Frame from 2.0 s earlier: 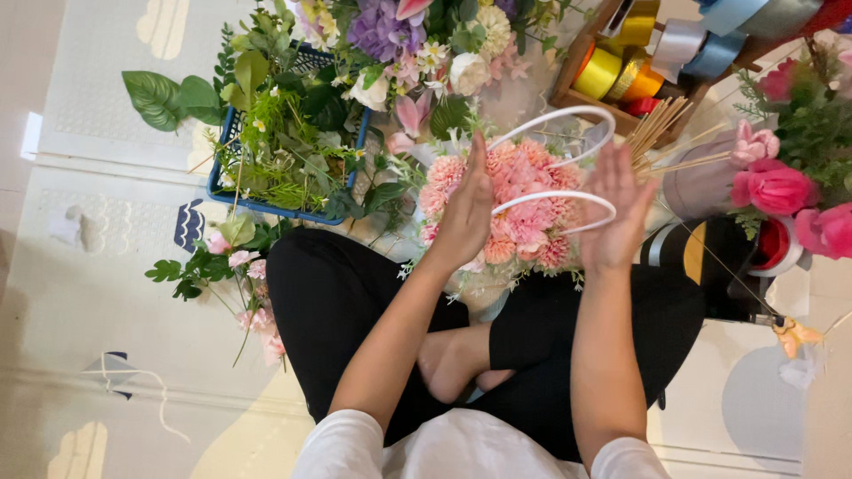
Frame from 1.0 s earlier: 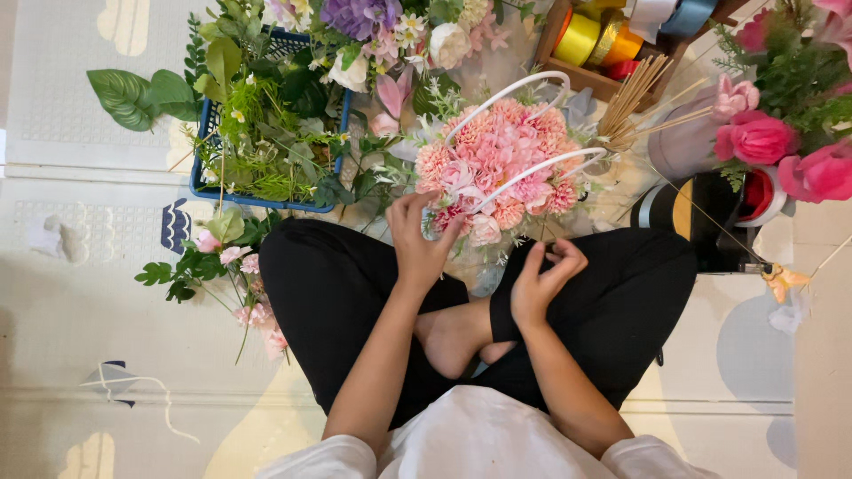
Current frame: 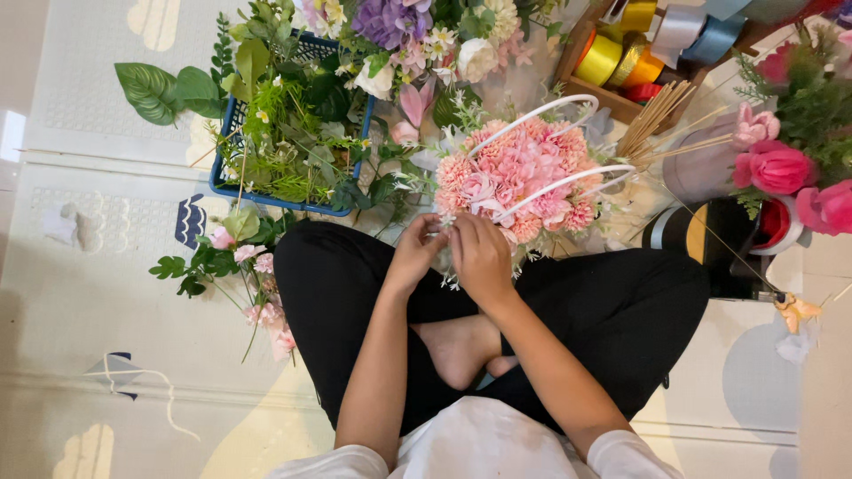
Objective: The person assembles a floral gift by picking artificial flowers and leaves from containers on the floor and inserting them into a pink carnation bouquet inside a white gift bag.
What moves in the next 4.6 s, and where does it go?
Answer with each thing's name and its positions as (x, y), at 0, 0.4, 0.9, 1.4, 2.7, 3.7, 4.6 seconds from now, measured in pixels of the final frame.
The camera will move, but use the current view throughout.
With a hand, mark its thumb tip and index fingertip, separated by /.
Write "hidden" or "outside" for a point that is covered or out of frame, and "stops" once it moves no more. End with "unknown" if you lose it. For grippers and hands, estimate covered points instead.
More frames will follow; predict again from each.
pink carnation bouquet in gift bag: (516, 180) (519, 179) (518, 177) (526, 180) (545, 189) (526, 199) (518, 187)
left hand: (447, 232)/(442, 217) (432, 200)/(427, 196) (424, 203)/(420, 208) (481, 232)/(475, 222) (480, 263)/(462, 235) (336, 185)/(335, 169) (323, 107)/(322, 96)
right hand: (451, 225)/(454, 221) (460, 229)/(463, 226) (451, 232)/(458, 217) (523, 261)/(525, 256) (550, 238)/(555, 219) (509, 237)/(518, 209) (510, 225)/(515, 202)

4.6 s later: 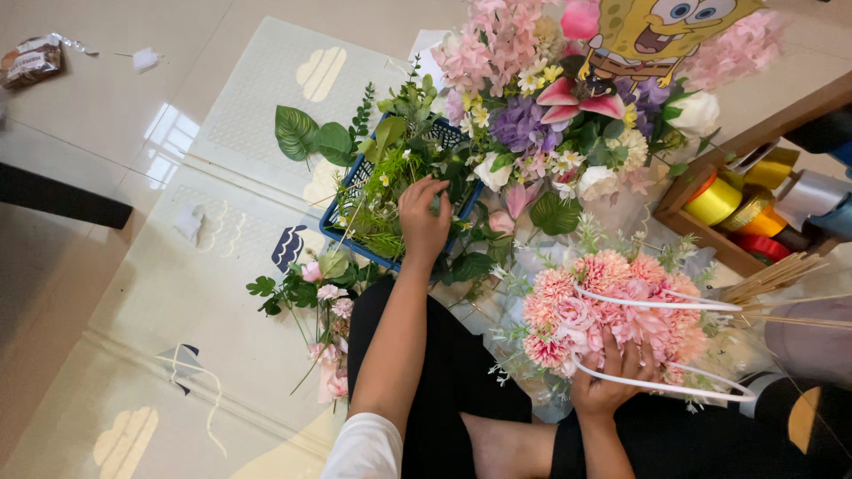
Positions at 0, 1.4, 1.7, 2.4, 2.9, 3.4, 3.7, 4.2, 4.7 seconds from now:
pink lily and rosebud bunch: (514, 208) (514, 208) (514, 208) (512, 201) (523, 202) (526, 190) (523, 184) (436, 165) (418, 165)
dark monstera leaf: (450, 177) (375, 241) stops
left hand: (444, 194)/(447, 185) (449, 228)/(453, 222) (495, 272)/(473, 242) (513, 253)/(507, 230) (538, 262)/(541, 238) (538, 243)/(528, 227) (504, 243)/(517, 232) (411, 218)/(415, 193) (468, 254)/(484, 246)

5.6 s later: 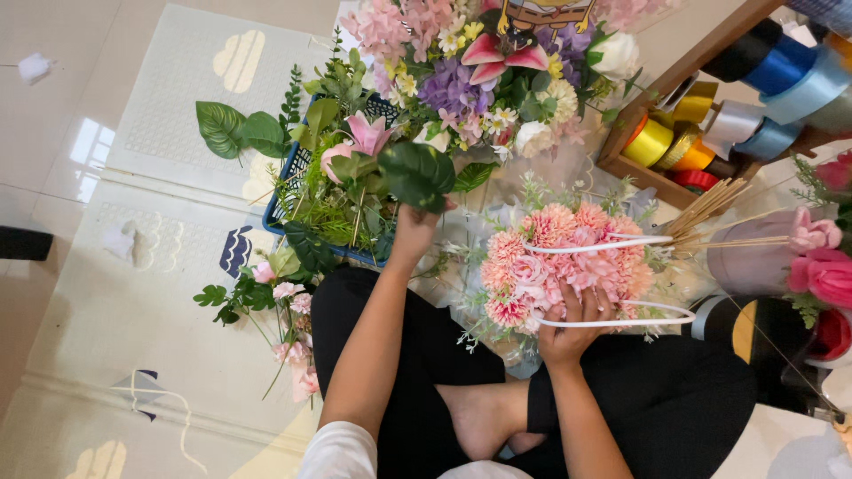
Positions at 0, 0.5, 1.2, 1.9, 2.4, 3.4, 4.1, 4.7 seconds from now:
light green striped leaf: (473, 176) (448, 172) (422, 168) (336, 150) (314, 128) (324, 148) stops
dark green striped leaf: (221, 128) (221, 128) (221, 128) (221, 128) (221, 128) (221, 128) (221, 128) (233, 110)
dark leaf with yellow flecks: (417, 174) (471, 181) (464, 174) (390, 167) (383, 157) (367, 165) (383, 160) (383, 160)
left hand: (445, 203)/(449, 199) (466, 227)/(466, 210) (435, 211)/(450, 209) (356, 205)/(357, 199) (391, 192)/(376, 190) (365, 190)/(361, 188) (254, 138)/(266, 151) (292, 123)/(274, 151)

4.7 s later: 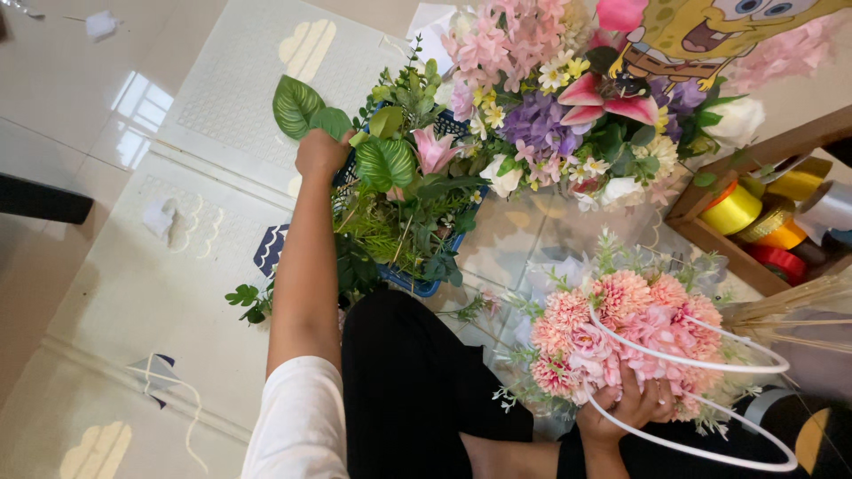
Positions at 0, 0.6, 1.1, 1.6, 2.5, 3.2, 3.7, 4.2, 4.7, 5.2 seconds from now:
light green striped leaf: (385, 162) (385, 162) (385, 162) (385, 162) (385, 162) (385, 162) (385, 162) (385, 162) (381, 162) (409, 231)
dark green striped leaf: (297, 106) (303, 101) (288, 103) (251, 50) (561, 296) (524, 368) (528, 267) (488, 252) (495, 239) (495, 239)
plain green leaf: (330, 125) (335, 121) (312, 96) (276, 57) (488, 453) outside (477, 416) (513, 381) (477, 380) (507, 381)
eucalyptus sprig: hidden hidden (342, 66) (334, 12) hidden hidden hidden hidden hidden hidden
left hand: (355, 130)/(331, 155) (350, 148)/(343, 153) (329, 115)/(328, 146) (297, 89)/(293, 86) (503, 462)/(520, 450) outside (474, 478)/outside (447, 305)/(451, 311) (371, 190)/(382, 195) (403, 293)/(400, 279)
right hand: (617, 389)/(627, 367) (615, 388)/(626, 366) (618, 386)/(625, 367) (626, 393)/(632, 370) outside/(643, 465) outside/(499, 467) (519, 394)/(533, 350) (533, 443)/(526, 431) (501, 443)/(498, 430) (512, 448)/(509, 435)

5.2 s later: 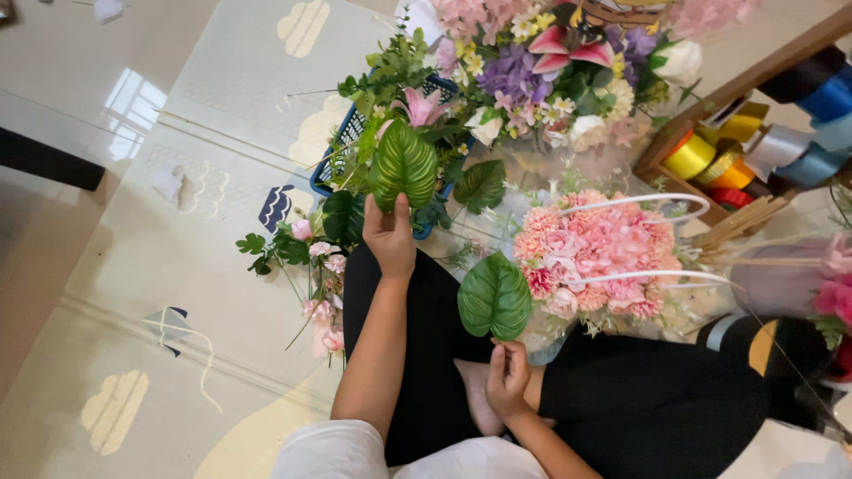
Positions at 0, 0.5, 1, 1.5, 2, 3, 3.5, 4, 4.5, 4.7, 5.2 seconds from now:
light green striped leaf: (403, 165) (396, 267) (480, 279) (499, 262) (492, 258) (490, 257) (442, 284) (461, 268) (483, 355) (495, 367) (477, 339)
plain green leaf: (494, 297) (525, 300) (528, 301) (535, 274) (531, 270) (531, 273) (483, 282) (496, 282) (509, 329) (515, 324) (517, 335)
dark leaf with yellow flecks: (445, 134) (445, 134) (445, 134) (445, 134) (429, 133) (366, 124) (356, 141) (317, 162) (464, 190) (476, 217) (481, 249)
left hand: (400, 199)/(397, 189) (403, 290)/(391, 276) (487, 304)/(486, 290) (430, 178)/(415, 166) (420, 164)/(413, 150) (381, 162)/(390, 173) (379, 168)/(383, 159) (358, 190)/(359, 181) (488, 228)/(489, 222) (498, 246)/(483, 270) (512, 252)/(505, 260)
right hand: (500, 351)/(497, 343) (521, 354)/(514, 346) (510, 347)/(494, 340) (517, 319)/(509, 320) (516, 315)/(505, 317) (519, 319)/(507, 319) (493, 327)/(484, 326) (502, 319)/(491, 323) (516, 378)/(512, 375) (510, 382)/(520, 394) (520, 377)/(511, 371)

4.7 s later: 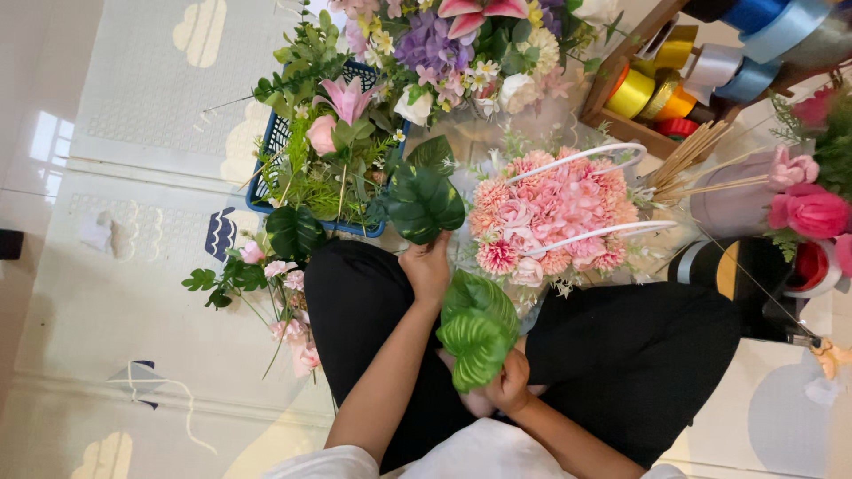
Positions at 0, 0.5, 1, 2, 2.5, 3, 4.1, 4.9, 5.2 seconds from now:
light green striped leaf: (473, 349) (451, 326) (451, 321) (490, 280) (489, 280) (478, 282) (513, 291) (447, 340) (560, 319)
dark green striped leaf: (429, 156) (429, 156) (429, 156) (421, 162) (412, 156) (385, 236) (411, 244) (428, 217) (334, 161)
plain green leaf: (482, 303) (485, 316) (486, 313) (522, 304) (524, 304) (517, 298) hidden (516, 319) hidden
dark leaf with yellow flecks: (423, 202) (438, 233) (425, 199) (255, 158) stops
left hand: (447, 230)/(437, 257) (464, 232)/(459, 242) (456, 217)/(460, 212) (427, 200)/(425, 187) (419, 204)/(427, 189) (427, 226)/(426, 228) (439, 234)/(437, 238) (450, 220)/(450, 226) (366, 198)/(375, 219)
right hand: (487, 363)/(499, 372) (493, 357)/(485, 353) (493, 356)/(488, 355) (503, 341)/(497, 341) (505, 341)/(496, 335) (503, 341)/(496, 338) (509, 344)/(514, 332) (487, 342)/(484, 332) (506, 347)/(499, 331)

